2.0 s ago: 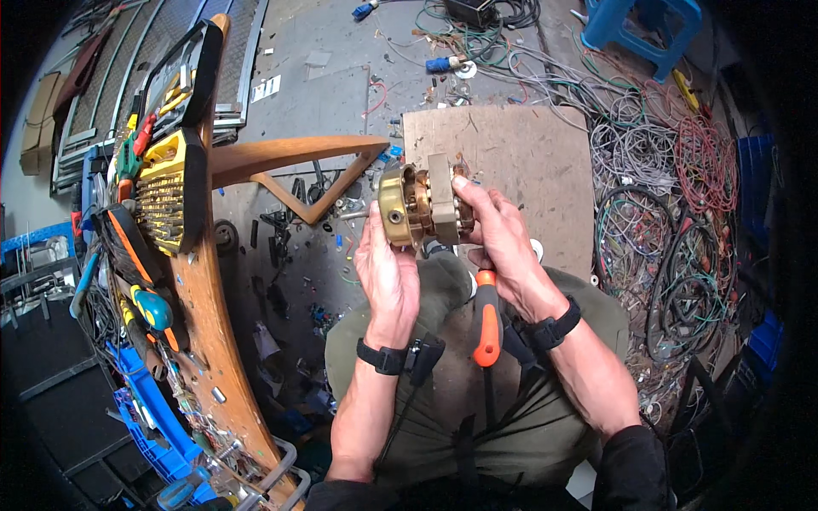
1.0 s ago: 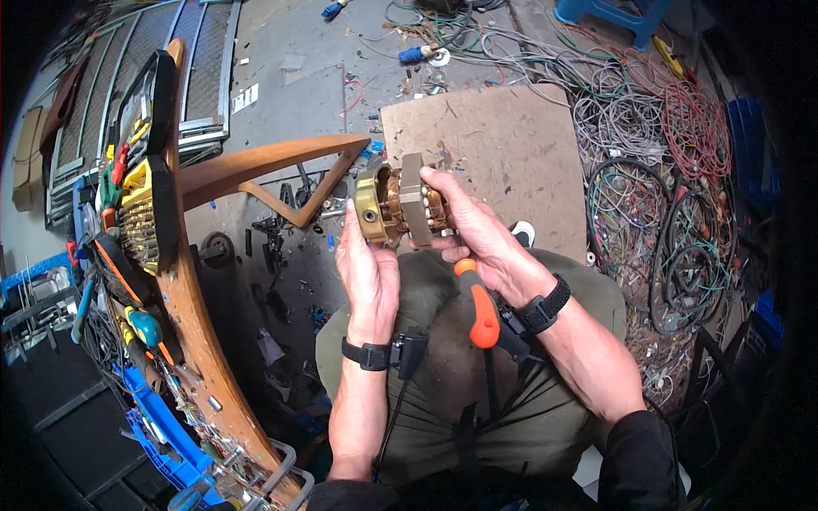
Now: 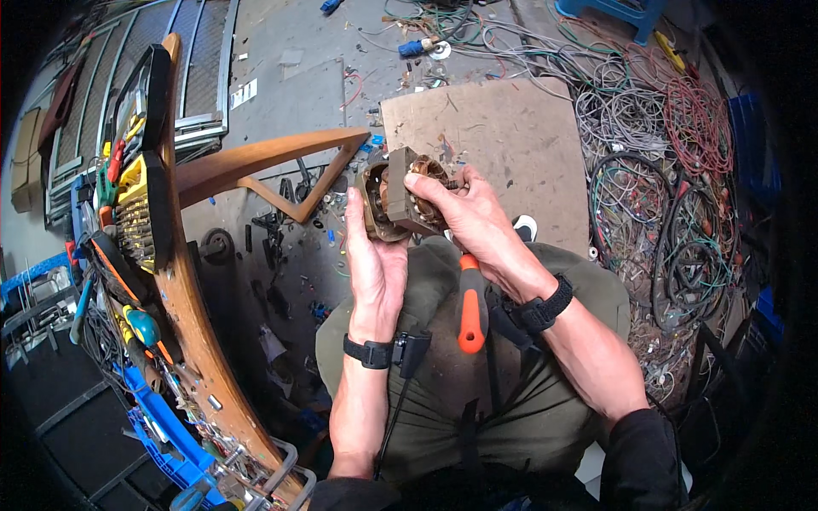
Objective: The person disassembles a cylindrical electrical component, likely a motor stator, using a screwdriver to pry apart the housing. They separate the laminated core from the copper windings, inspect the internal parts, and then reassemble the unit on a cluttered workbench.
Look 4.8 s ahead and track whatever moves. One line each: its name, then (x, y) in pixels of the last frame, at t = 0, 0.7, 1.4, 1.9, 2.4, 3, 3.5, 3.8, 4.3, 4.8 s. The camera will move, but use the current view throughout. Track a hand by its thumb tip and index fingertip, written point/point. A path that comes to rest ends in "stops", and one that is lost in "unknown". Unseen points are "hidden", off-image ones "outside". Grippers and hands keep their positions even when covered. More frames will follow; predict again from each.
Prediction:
right hand: (413, 176)/(434, 180) (419, 172)/(438, 184) (410, 179)/(441, 183) (415, 172)/(440, 191) (411, 173)/(434, 189) (414, 172)/(438, 192) (413, 173)/(435, 191) (410, 178)/(433, 185) (406, 182)/(435, 185) (398, 195)/(434, 191)

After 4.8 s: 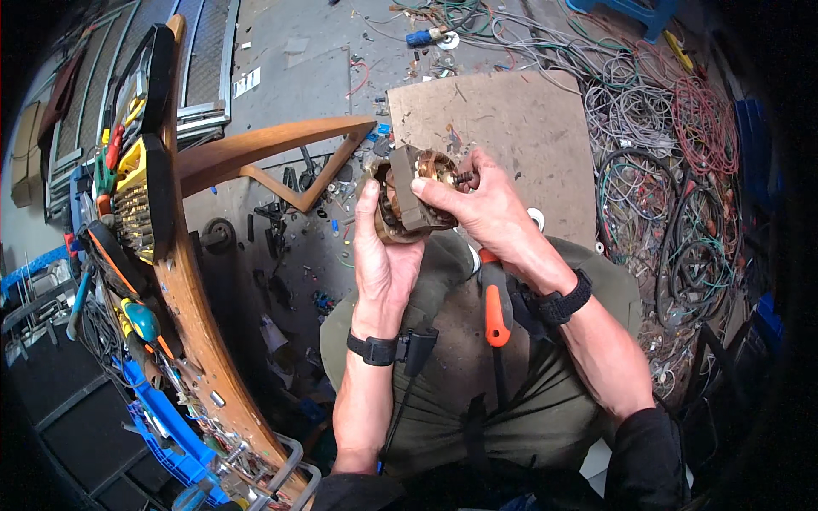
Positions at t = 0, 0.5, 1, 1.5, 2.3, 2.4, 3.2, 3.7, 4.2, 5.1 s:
motor with brass end cap: (412, 193) (403, 188) (411, 167) (385, 186) outside outside outside (263, 506) (262, 495) (254, 495)
orange and grey screwdriver: (493, 285) (492, 282) (490, 251) (489, 247) outside outside (324, 503) (288, 468) (270, 458) (268, 444)
left hand: (362, 182)/(393, 163) (343, 188)/(385, 162) (386, 233)/(374, 211) (402, 506)/(386, 471) outside outside outside outside outside outside
right hand: (414, 182)/(448, 180) (421, 169)/(452, 175) (449, 130)/(453, 146) (432, 114)/(435, 131) outside/(435, 478) outside (258, 504)/(253, 480) (236, 468)/(235, 447) (217, 452)/(225, 433) (241, 436)/(229, 424)

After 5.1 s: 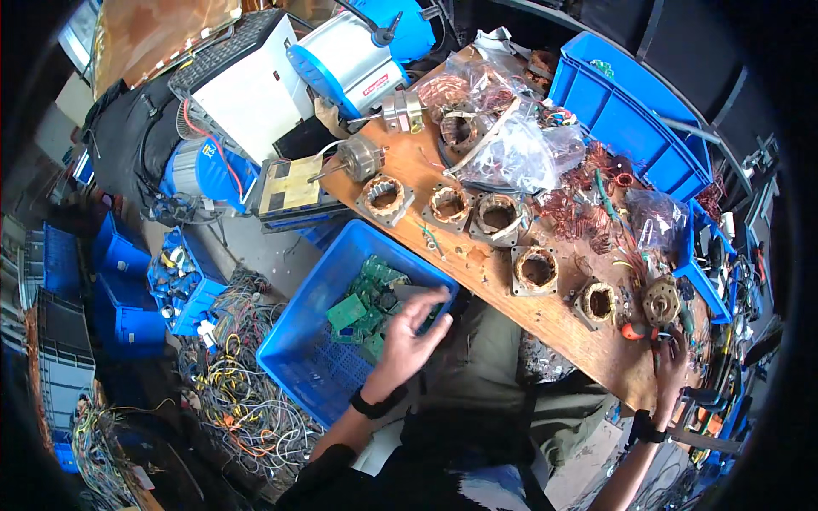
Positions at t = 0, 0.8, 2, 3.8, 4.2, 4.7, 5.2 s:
square stator with copper windings: (383, 198) (384, 207) (631, 373) (630, 369) (636, 368) stops
left hand: (448, 321)/(445, 296) (401, 226)/(356, 198) (596, 393)/(631, 345) (602, 386)/(619, 345) (614, 386)/(627, 345) (623, 388)/(639, 345) (623, 389)/(640, 345)
right hand: (668, 341)/(673, 328) (649, 367)/(656, 351) (615, 391)/(618, 378) (624, 383)/(620, 371) (632, 381)/(626, 367) stops

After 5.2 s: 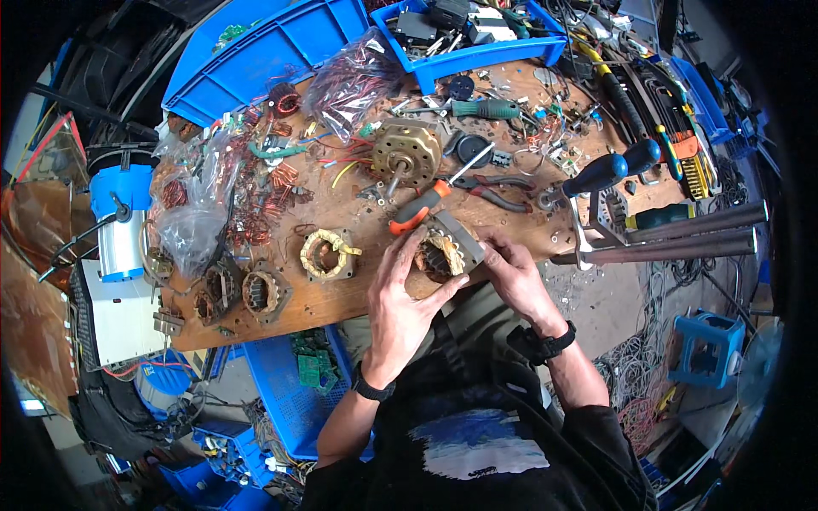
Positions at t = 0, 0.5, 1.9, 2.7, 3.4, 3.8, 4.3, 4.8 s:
square stator with copper windings: (446, 250) (446, 250) (456, 248) (455, 251) (463, 245) (334, 191) (313, 193) (302, 203)
grey motor with white cable: (167, 322) (167, 322) (167, 322) (167, 322) (167, 322) (172, 315) (172, 322) (218, 355)
left hand: (461, 279)/(422, 227) (462, 279)/(422, 226) (470, 276)/(420, 217) (445, 293)/(401, 250) (180, 340)/(161, 338) (185, 322)/(158, 316) (187, 324)/(160, 321) (245, 367)/(188, 356)
right hand: (480, 247)/(465, 240) (481, 248)/(467, 239) (498, 238)/(484, 228) (517, 225)/(506, 220) (485, 254)/(488, 235) (333, 219)/(357, 175) (326, 209)/(336, 182) (289, 344)/(276, 303)

